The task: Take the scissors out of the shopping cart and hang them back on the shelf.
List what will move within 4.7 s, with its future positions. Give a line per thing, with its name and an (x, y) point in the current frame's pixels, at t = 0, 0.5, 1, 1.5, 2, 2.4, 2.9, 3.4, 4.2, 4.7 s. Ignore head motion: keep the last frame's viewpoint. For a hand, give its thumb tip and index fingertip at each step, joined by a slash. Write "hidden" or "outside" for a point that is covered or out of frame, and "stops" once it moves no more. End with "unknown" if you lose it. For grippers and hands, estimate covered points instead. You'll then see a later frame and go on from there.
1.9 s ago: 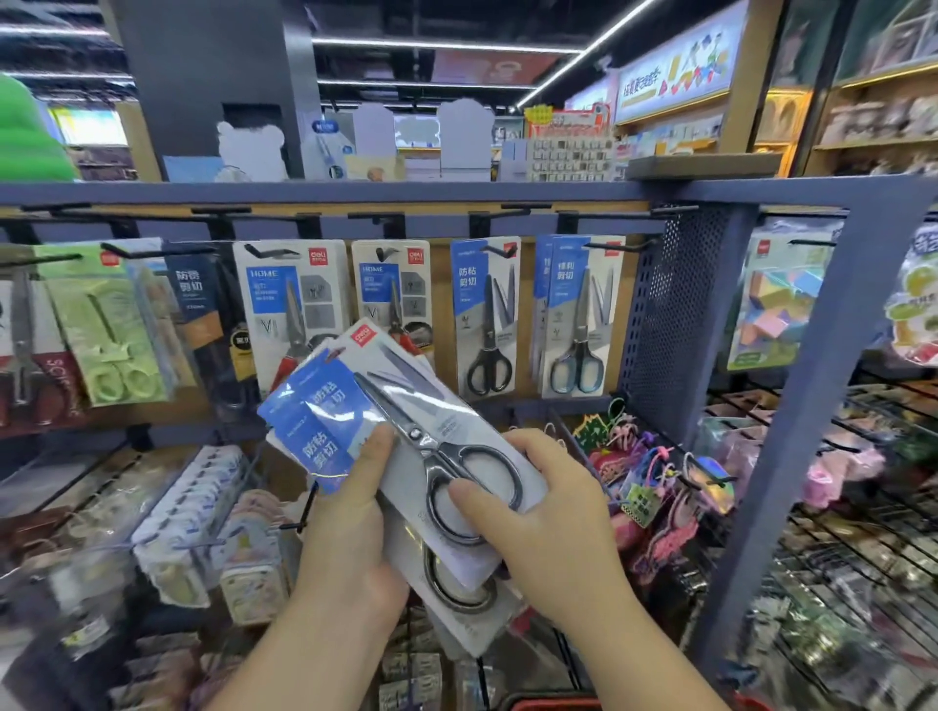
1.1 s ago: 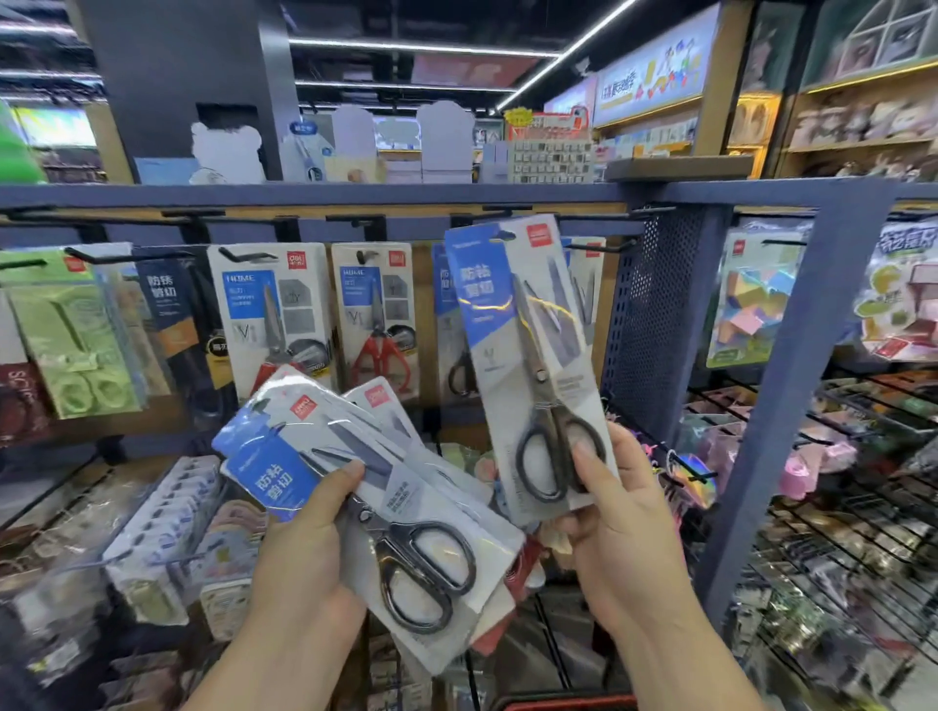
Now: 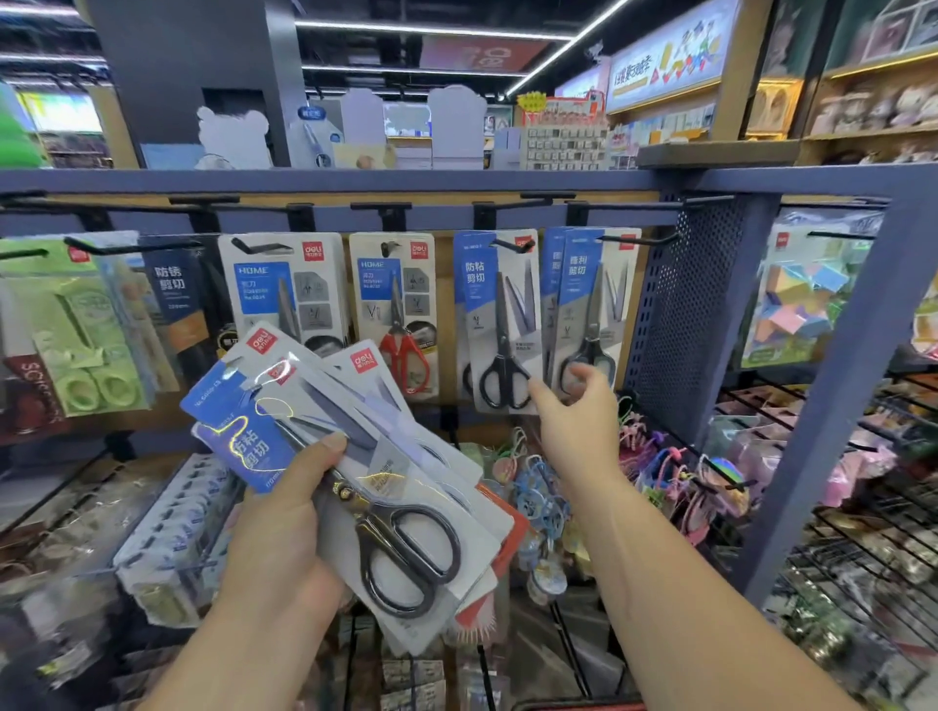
black scissors in blue-white pack: (344, 487) (407, 528) (520, 511) (485, 491) (541, 406) (544, 392) (533, 383) (512, 364) stops
black scissors in blue-white pack: hidden hidden (423, 527) (413, 534) (421, 522) (409, 514) (399, 511) (403, 523) (474, 500) (496, 480)
black scissors in blue-white pack: hidden hidden hidden hidden hidden hidden hidden hidden (356, 451) (334, 470)
left hand: (344, 437)/(336, 408) (397, 449)/(375, 421) (433, 488)/(418, 463) (434, 500)/(413, 471) (415, 484)/(391, 466) (405, 481)/(380, 452) (399, 478)/(373, 442) (402, 489)/(384, 454) (419, 463)/(416, 447) (442, 489)/(424, 458)
right hand: (529, 371)/(558, 366) (443, 574)/(461, 465) (512, 517)/(523, 488) (501, 509)/(514, 490) (574, 449)/(570, 427) (565, 430)/(558, 414) (547, 415)/(539, 411) (522, 400)/(548, 388) (497, 552)/(519, 506) (502, 532)/(531, 514)

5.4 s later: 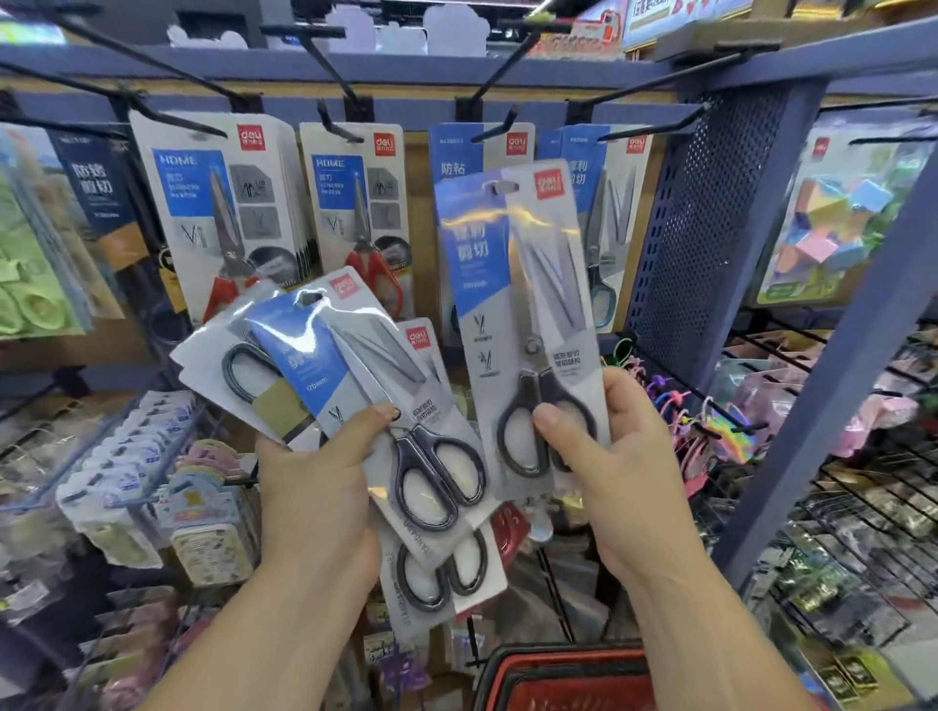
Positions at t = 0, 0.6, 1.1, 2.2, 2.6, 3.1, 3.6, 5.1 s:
black scissors in blue-white pack: (525, 330) (512, 262) (481, 240) (481, 240) (481, 240) hidden hidden hidden
black scissors in blue-white pack: (384, 415) (373, 396) (359, 406) (480, 363) (528, 318) (520, 277) (488, 251) hidden
black scissors in blue-white pack: (437, 542) (423, 527) (409, 534) (457, 519) (420, 486) (397, 478) (391, 463) (516, 276)
red scissors in gold-red pack: (509, 531) (499, 517) (484, 530) (364, 419) (323, 402) (292, 386) (287, 381) (360, 442)
black scissors in blue-white pack: (249, 378) (232, 351) (218, 362) (294, 342) (249, 331) (213, 315) (203, 303) (233, 301)
left hand: (397, 401)/(337, 380) (380, 393)/(339, 358) (358, 405)/(334, 368) (422, 429)/(385, 390) (380, 407)/(336, 369) (356, 395)/(315, 355) (348, 385)/(304, 348) (327, 374)/(301, 355)
right hand: (538, 412)/(552, 382) (523, 324)/(532, 311) (489, 329)/(521, 305) (487, 445)/(533, 407) (516, 427)/(560, 385) (519, 382)/(540, 345) (486, 314)/(497, 304) (510, 325)/(539, 294)

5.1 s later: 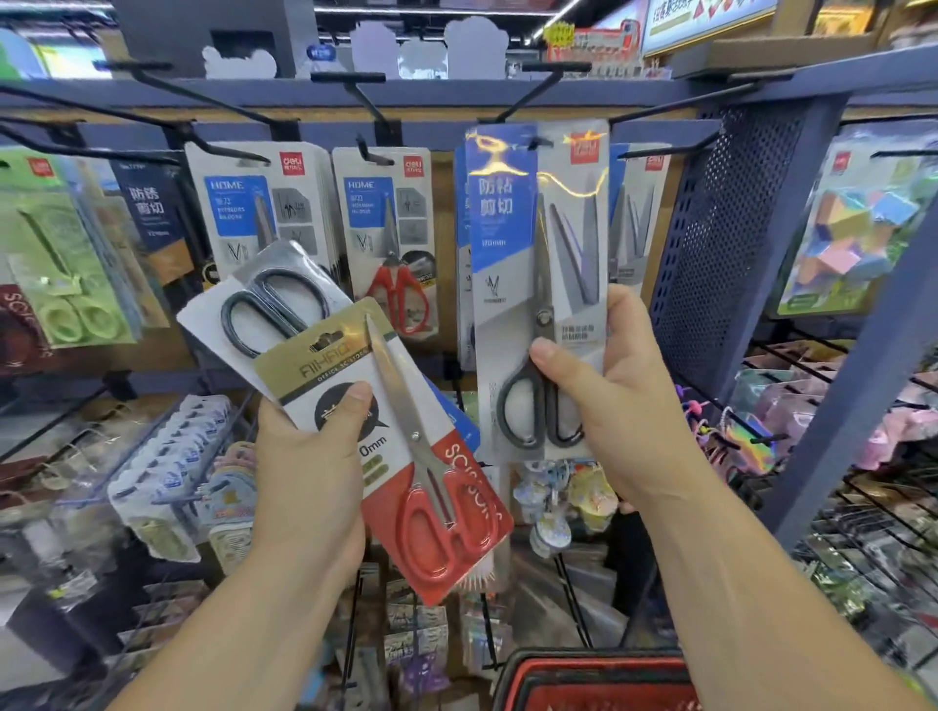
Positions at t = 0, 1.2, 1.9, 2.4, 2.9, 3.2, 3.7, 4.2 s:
black scissors in blue-white pack: (538, 293) (499, 252) stops
red scissors in gold-red pack: (388, 447) (339, 488) outside outside outside outside outside outside
black scissors in blue-white pack: (276, 315) (201, 361) outside outside outside outside outside outside
left hand: (359, 383)/(335, 364) (297, 419)/(288, 400) unknown
right hand: (532, 339)/(559, 310) (355, 598)/(402, 426) outside/(70, 550) outside outside outside outside outside

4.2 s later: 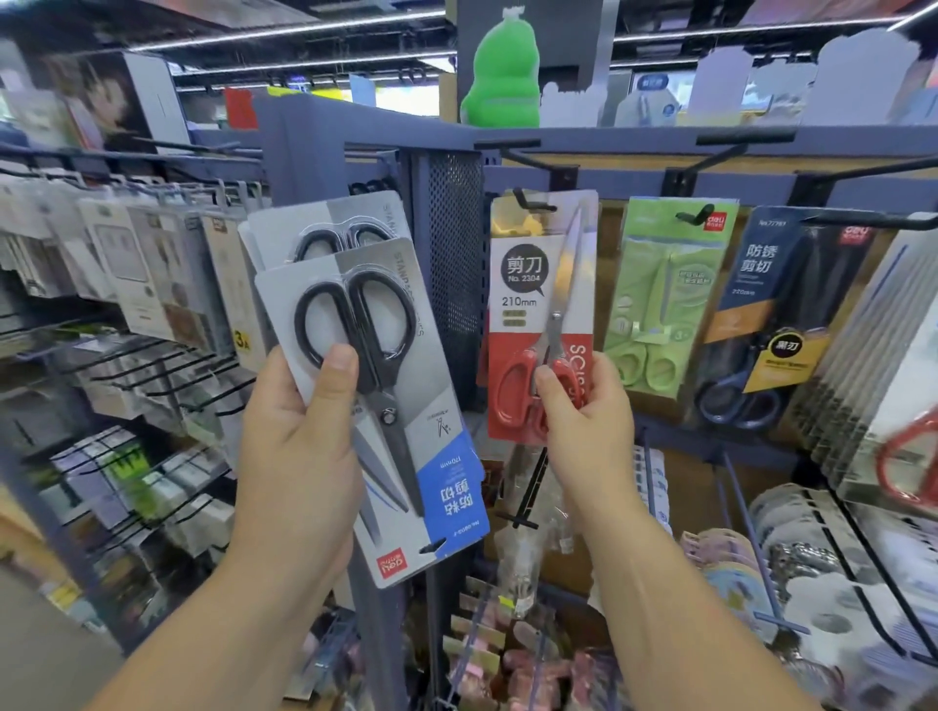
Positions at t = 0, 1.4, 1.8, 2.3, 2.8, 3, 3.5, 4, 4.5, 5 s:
red scissors in gold-red pack: (539, 315) (525, 286) (525, 286) hidden hidden hidden hidden hidden hidden hidden
black scissors in blue-white pack: (378, 410) (645, 558) outside outside hidden hidden hidden hidden outside hidden
black scissors in blue-white pack: (330, 227) (575, 481) (715, 589) outside outside outside outside outside outside outside
left hand: (338, 343)/(359, 326) (588, 484)/(603, 458) (692, 532)/(700, 499) outside outside outside outside outside outside outside
right hand: (543, 366)/(550, 362) (653, 613)/(705, 552) outside outside unknown

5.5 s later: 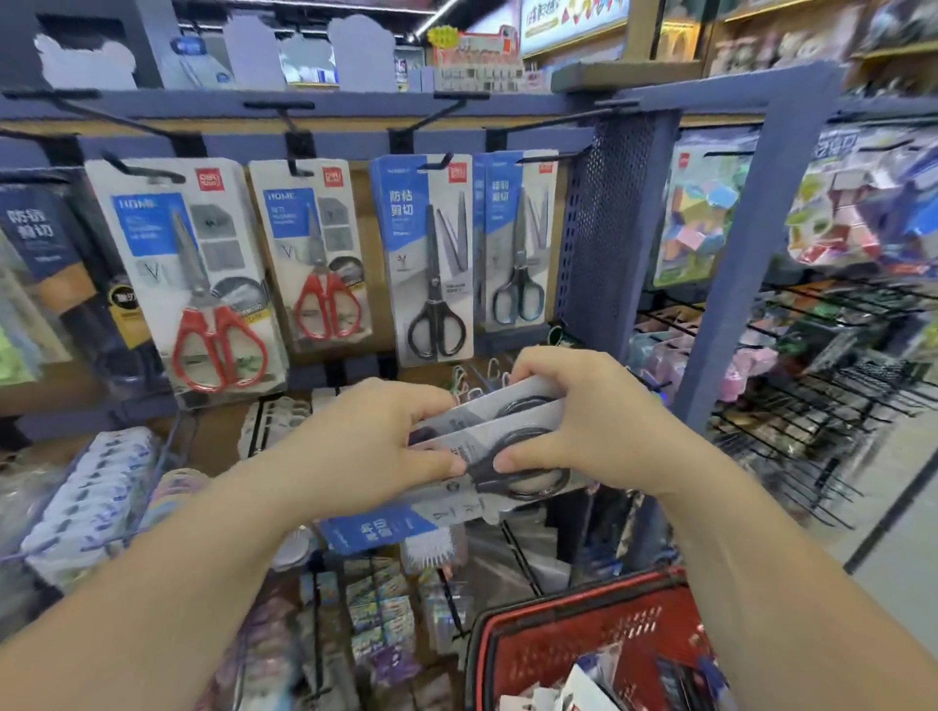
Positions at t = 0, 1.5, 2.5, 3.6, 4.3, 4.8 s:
black scissors in blue-white pack: (469, 476) (474, 286) (503, 304) hidden hidden hidden
black scissors in blue-white pack: (462, 418) (322, 389) (427, 292) (424, 252) hidden hidden
left hand: (471, 461)/(455, 452) (307, 401)/(319, 366) (400, 296)/(423, 288) (393, 339)/(364, 313) outside/(510, 689) outside/(499, 709)
right hand: (493, 464)/(522, 411) (507, 324)/(506, 307) (504, 314)/(481, 322) (518, 404)/(520, 414) outside outside/(602, 707)

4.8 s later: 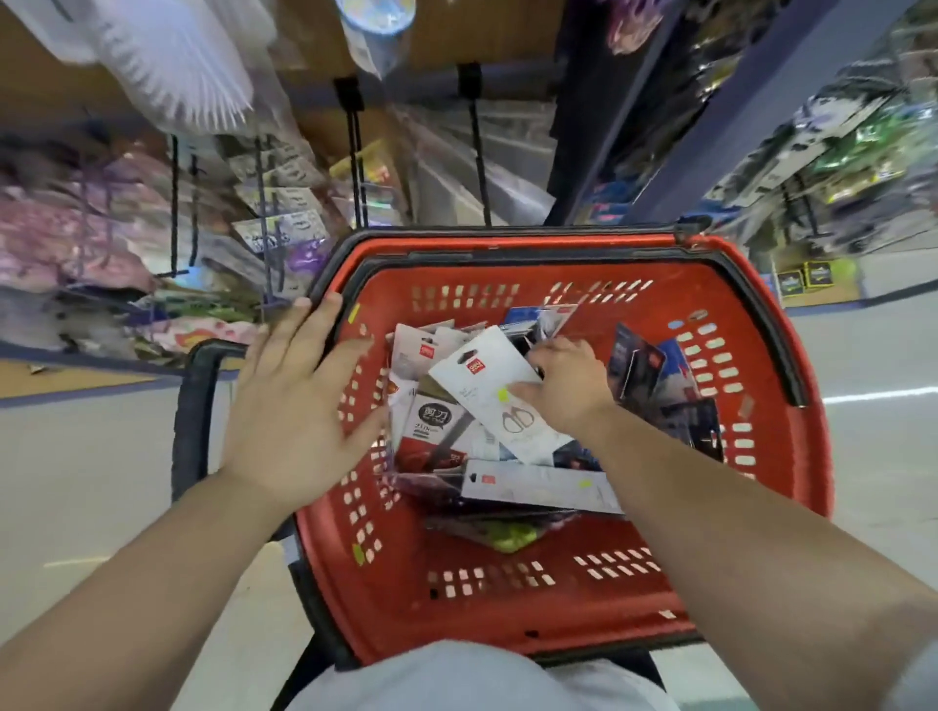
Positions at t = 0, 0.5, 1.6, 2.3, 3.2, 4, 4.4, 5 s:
red scissors in white pack: (501, 396) (524, 402) (419, 401) (391, 357) (481, 372) hidden hidden hidden
black scissors in blue-white pack: hidden hidden (584, 378) (346, 395) (448, 391) (383, 425) (394, 406) (481, 391)
red scissors in gold-red pack: hidden hidden hidden hidden hidden (521, 399) (569, 363) (565, 432)
left hand: (384, 410)/(362, 350) (543, 486)/(488, 368) (421, 421)/(421, 383) (384, 432)/(371, 381) (476, 424)/(457, 378) (420, 443)/(392, 396) (427, 437)/(392, 385) (485, 442)/(489, 380)
right hand: (510, 385)/(522, 362) (527, 378)/(551, 400) (643, 407)/(626, 409) (523, 407)/(541, 368) (567, 373)/(573, 363) (530, 401)/(538, 345) (578, 374)/(593, 361) (580, 378)/(568, 368)

